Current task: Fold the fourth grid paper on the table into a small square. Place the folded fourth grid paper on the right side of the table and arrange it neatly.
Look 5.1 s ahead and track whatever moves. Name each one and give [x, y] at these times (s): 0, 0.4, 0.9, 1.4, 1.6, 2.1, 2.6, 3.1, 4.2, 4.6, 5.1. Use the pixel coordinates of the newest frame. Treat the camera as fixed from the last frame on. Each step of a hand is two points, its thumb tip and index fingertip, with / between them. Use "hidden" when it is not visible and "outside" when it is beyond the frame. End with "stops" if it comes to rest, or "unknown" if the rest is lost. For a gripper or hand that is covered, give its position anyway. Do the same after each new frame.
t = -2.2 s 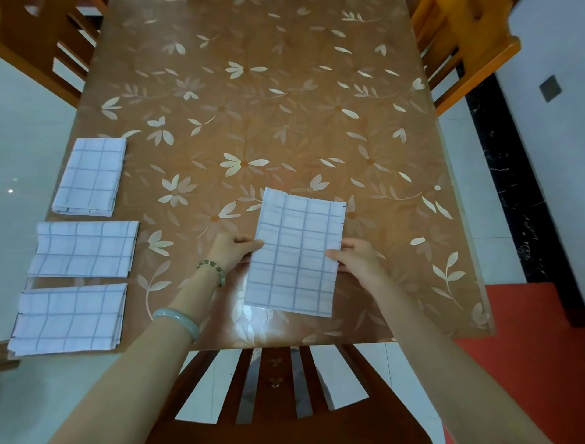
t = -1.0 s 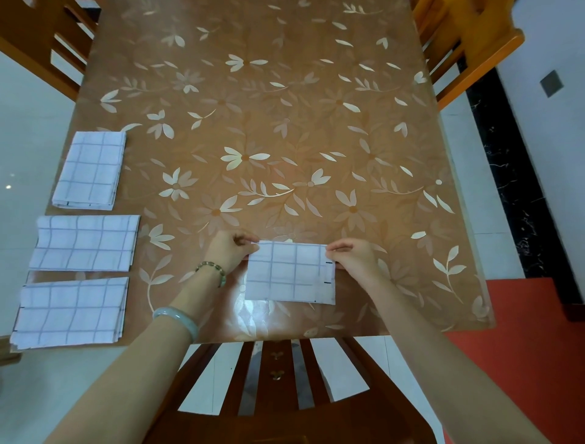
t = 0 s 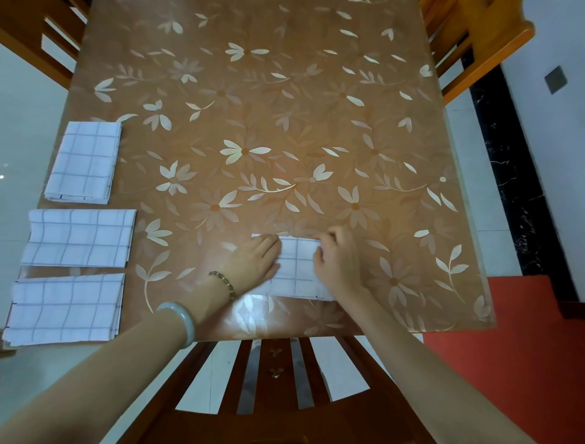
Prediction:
white grid paper: [292, 267] [290, 265] [291, 268] [291, 268] [289, 267] [289, 267] [291, 268] [298, 267] [169, 324] outside outside
left hand: [277, 260]/[274, 245] [280, 279]/[274, 245] [281, 281]/[272, 243] [270, 287]/[258, 236] [270, 286]/[257, 238] [269, 288]/[255, 238] [269, 258]/[264, 229] [271, 269]/[264, 265] [104, 363]/[115, 336] outside outside
right hand: [322, 251]/[317, 239] [283, 263]/[295, 240] [269, 259]/[279, 231] [317, 262]/[337, 240] [272, 259]/[283, 229] [320, 269]/[333, 244] [325, 253]/[323, 245] [329, 250]/[326, 246] [201, 305]/[206, 297] outside outside

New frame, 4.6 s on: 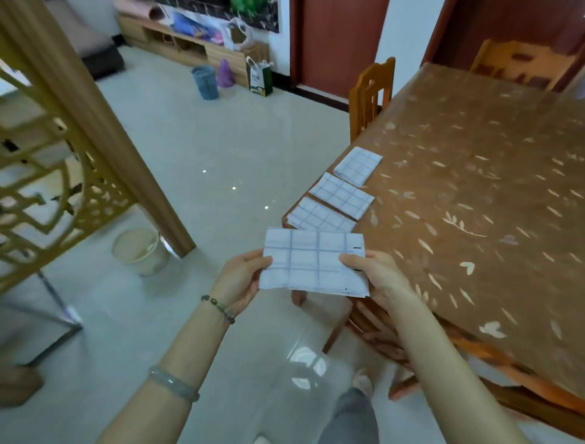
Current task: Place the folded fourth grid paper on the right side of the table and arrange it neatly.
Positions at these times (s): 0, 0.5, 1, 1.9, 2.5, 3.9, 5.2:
white grid paper: [314, 263] [229, 254] [230, 177] [268, 113] [323, 123] [407, 182] [405, 185]
left hand: [271, 262]/[279, 254] [186, 256]/[195, 251] [198, 175]/[205, 175] [254, 102]/[260, 106] [317, 110]/[322, 116] [409, 167]/[414, 168] [360, 157]/[366, 159]
right hand: [339, 260]/[338, 258] [251, 248]/[254, 246] [248, 174]/[249, 174] [278, 117]/[280, 117] [326, 127]/[329, 128] [396, 194]/[400, 194] [357, 179]/[363, 179]

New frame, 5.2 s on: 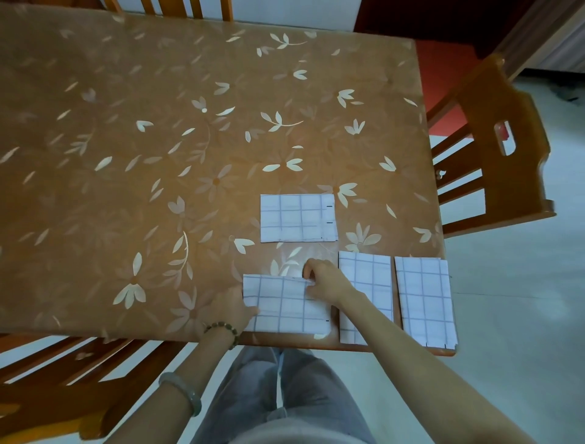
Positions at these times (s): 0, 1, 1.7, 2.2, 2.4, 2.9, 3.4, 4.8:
white grid paper: [298, 218] [298, 218] [298, 218] [298, 218] [298, 218] [298, 218] [298, 218] [275, 205]
white grid paper: [286, 305] [308, 295] [312, 294] stops
left hand: [260, 306]/[250, 296] [286, 285]/[281, 276] [293, 294]/[275, 280] [295, 294]/[278, 274] [318, 321]/[315, 280] [316, 335]/[311, 301] [316, 310]/[307, 280] [269, 193]/[266, 183]
right hand: [313, 288]/[305, 279] [325, 300]/[344, 305] [356, 293]/[369, 278] [353, 303]/[365, 290] [340, 315]/[348, 292] [338, 316]/[353, 290] [342, 282]/[353, 259] [320, 196]/[315, 181]

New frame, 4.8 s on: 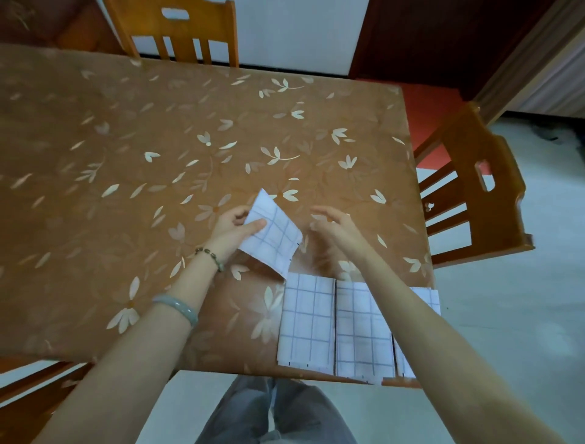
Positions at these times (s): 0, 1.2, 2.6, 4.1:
white grid paper: [271, 233] [251, 313] stops
left hand: [265, 222]/[263, 213] [237, 281]/[234, 271] [294, 339]/[292, 312] [305, 328]/[296, 297]
right hand: [313, 225]/[308, 211] [269, 330]/[278, 341] [339, 336]/[355, 314] [346, 321]/[360, 298]

